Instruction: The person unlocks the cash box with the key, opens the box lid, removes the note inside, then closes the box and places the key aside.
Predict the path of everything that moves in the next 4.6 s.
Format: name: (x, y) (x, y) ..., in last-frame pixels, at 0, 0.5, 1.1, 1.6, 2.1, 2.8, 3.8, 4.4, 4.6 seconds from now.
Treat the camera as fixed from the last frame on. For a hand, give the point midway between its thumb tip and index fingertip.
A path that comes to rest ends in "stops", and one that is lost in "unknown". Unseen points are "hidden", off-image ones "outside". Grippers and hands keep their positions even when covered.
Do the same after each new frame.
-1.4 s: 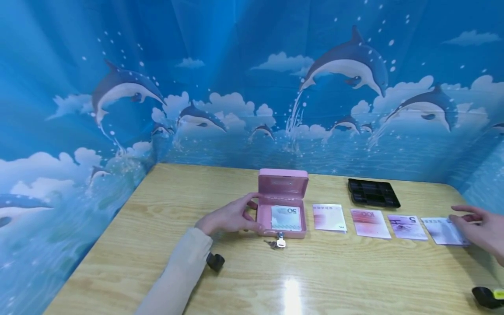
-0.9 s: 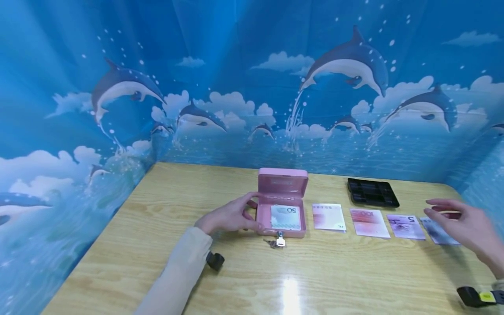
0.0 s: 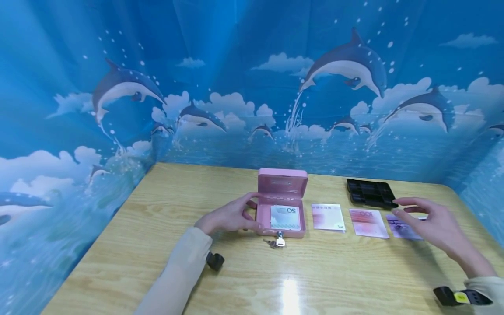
right hand: (393, 206) (376, 210) (354, 209) (339, 206) (324, 208) (307, 209) (289, 210) stops

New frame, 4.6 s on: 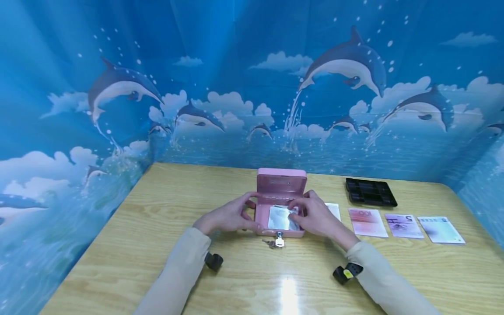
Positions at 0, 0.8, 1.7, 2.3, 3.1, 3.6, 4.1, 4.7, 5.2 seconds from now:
pale teal 50 banknote: (283, 218) (283, 218) (282, 218) (285, 214) (297, 209) (305, 212) (317, 217) (328, 227) (331, 240)
right hand: (289, 214) (289, 215) (287, 214) (292, 205) (304, 198) (312, 198) (325, 203) (334, 212) (334, 225)

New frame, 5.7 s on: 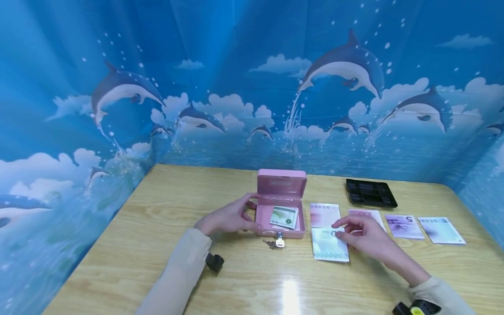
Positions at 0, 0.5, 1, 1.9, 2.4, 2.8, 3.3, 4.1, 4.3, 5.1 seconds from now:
right hand: (333, 232) (332, 238) (332, 238) (333, 234) (324, 226) (312, 219) (298, 214) (288, 215) stops

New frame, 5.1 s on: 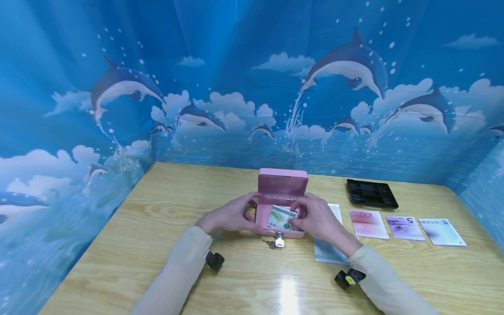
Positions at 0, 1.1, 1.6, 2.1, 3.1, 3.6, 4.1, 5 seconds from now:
folded green banknote: (282, 218) (281, 219) (287, 213) (297, 214) (334, 233) (361, 243) (381, 254) (383, 255)
right hand: (289, 218) (288, 216) (293, 206) (304, 204) (339, 220) (364, 230) (383, 241) (388, 235)

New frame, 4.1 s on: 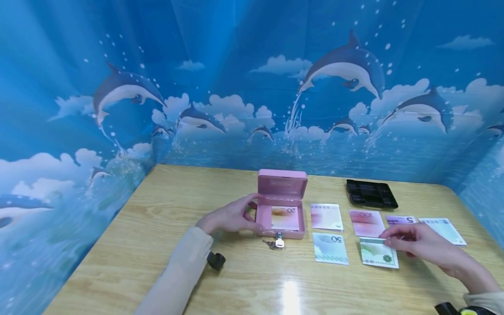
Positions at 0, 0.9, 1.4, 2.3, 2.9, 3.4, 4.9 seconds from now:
right hand: (383, 241) (388, 235) (377, 220) (317, 206) (295, 206) (292, 217) (289, 216)

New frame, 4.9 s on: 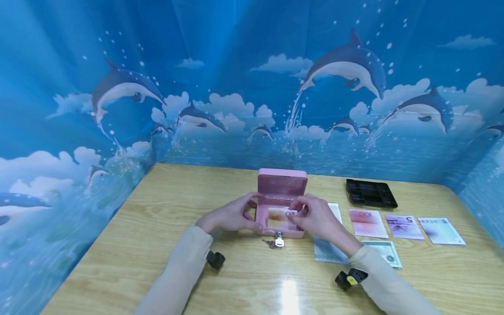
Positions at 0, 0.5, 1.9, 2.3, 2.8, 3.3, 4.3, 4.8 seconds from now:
orange-pink 20 banknote: (282, 219) (281, 218) (310, 217) (325, 219) (342, 221) (367, 225) (404, 236) (416, 246)
right hand: (289, 215) (287, 213) (317, 204) (332, 206) (350, 208) (374, 214) (409, 223) unknown

